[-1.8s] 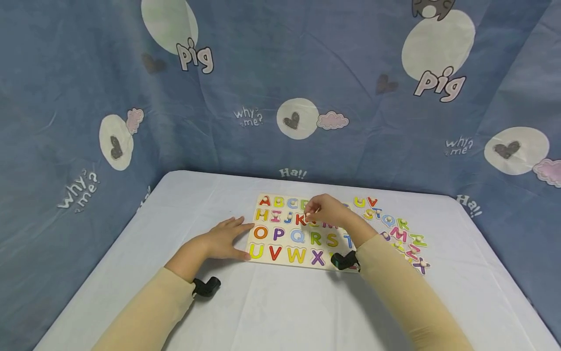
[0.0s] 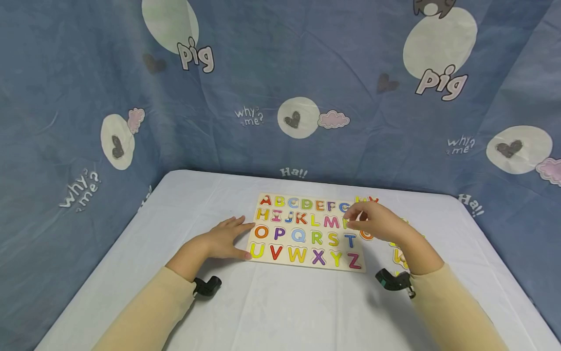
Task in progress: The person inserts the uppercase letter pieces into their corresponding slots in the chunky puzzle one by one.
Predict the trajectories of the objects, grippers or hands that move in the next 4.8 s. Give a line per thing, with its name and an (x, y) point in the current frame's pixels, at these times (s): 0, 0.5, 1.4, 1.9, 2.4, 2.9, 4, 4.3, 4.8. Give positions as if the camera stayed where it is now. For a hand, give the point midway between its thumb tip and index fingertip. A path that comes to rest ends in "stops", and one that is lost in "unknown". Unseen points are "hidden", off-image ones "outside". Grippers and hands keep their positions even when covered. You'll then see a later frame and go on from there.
yellow-green letter L piece: (392, 276) (392, 276) (389, 274) (380, 260) (350, 232) (320, 220) (314, 220) stops
right hand: (337, 224) (369, 251) (379, 278) (371, 262) (341, 233) (311, 219) (305, 220) (314, 216) (348, 213)

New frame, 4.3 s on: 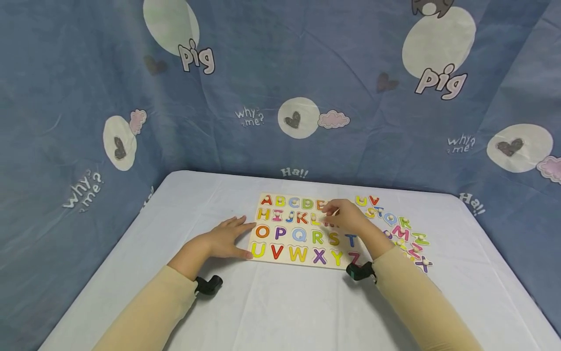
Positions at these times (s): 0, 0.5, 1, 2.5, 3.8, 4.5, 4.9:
pink letter M piece: (401, 233) (401, 233) (401, 233) (400, 228) (332, 220) stops
right hand: (314, 215) (348, 213) (381, 221) (391, 229) (324, 219) (321, 219) (330, 213)

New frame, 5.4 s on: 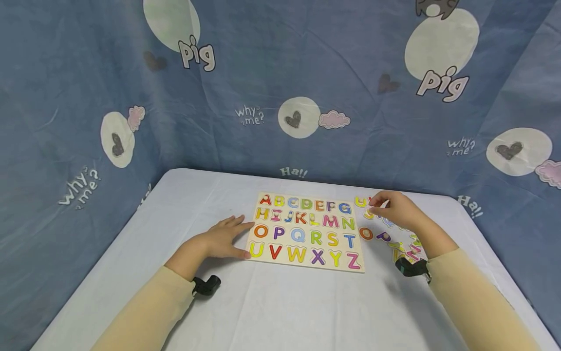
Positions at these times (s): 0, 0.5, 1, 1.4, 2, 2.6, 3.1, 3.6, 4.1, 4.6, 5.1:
green letter N piece: (415, 240) (415, 240) (415, 240) (420, 240) (414, 236) (377, 221) (349, 222) stops
right hand: (361, 209) (391, 222) (407, 235) (407, 239) (403, 234) (367, 223) (342, 223) (338, 223) (341, 222) (356, 230) (354, 234)

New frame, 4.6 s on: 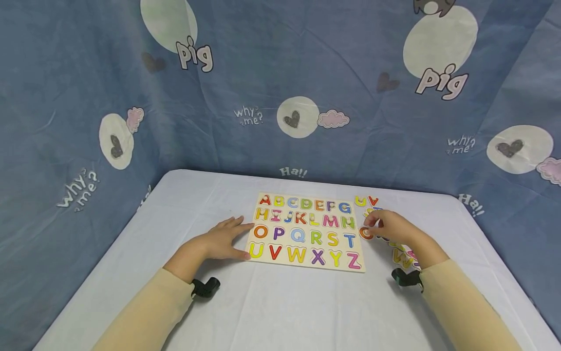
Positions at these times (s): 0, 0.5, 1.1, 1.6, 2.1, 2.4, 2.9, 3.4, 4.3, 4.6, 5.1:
orange letter O piece: (366, 233) (365, 232) (363, 227) (325, 221) (273, 224) (261, 231) stops
right hand: (356, 229) (354, 233) (352, 226) (313, 220) (265, 224) (254, 227) (251, 230) (266, 221) (353, 218) (367, 225) (373, 237)

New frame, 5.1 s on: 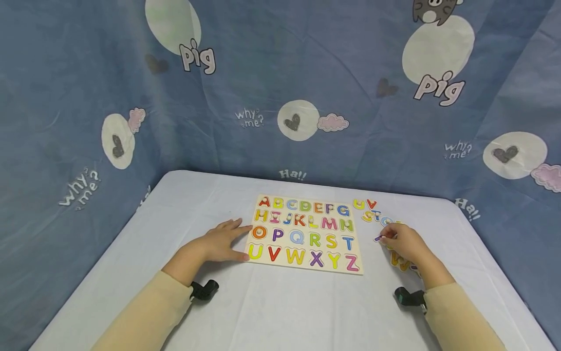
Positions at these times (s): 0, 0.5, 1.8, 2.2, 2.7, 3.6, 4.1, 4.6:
purple letter P piece: (381, 237) (378, 232) (285, 227) (277, 233) stops
right hand: (371, 239) (367, 233) (278, 227) (270, 231) (267, 233) (298, 212) (354, 203) (377, 208)

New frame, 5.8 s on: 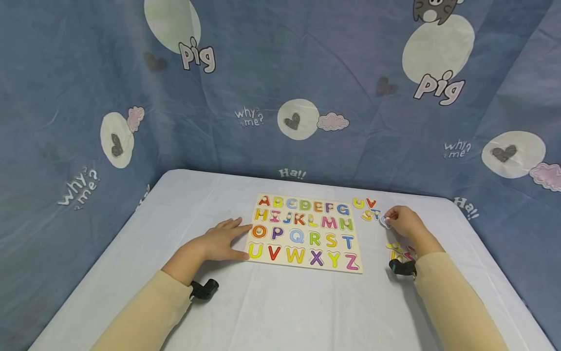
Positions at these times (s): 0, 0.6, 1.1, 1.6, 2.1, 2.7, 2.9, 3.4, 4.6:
light blue letter Q piece: (386, 220) (367, 213) (329, 223) (301, 234) (296, 235) stops
right hand: (376, 219) (356, 215) (321, 225) (294, 233) (287, 234) (286, 234) (290, 230) (324, 219) (392, 217)

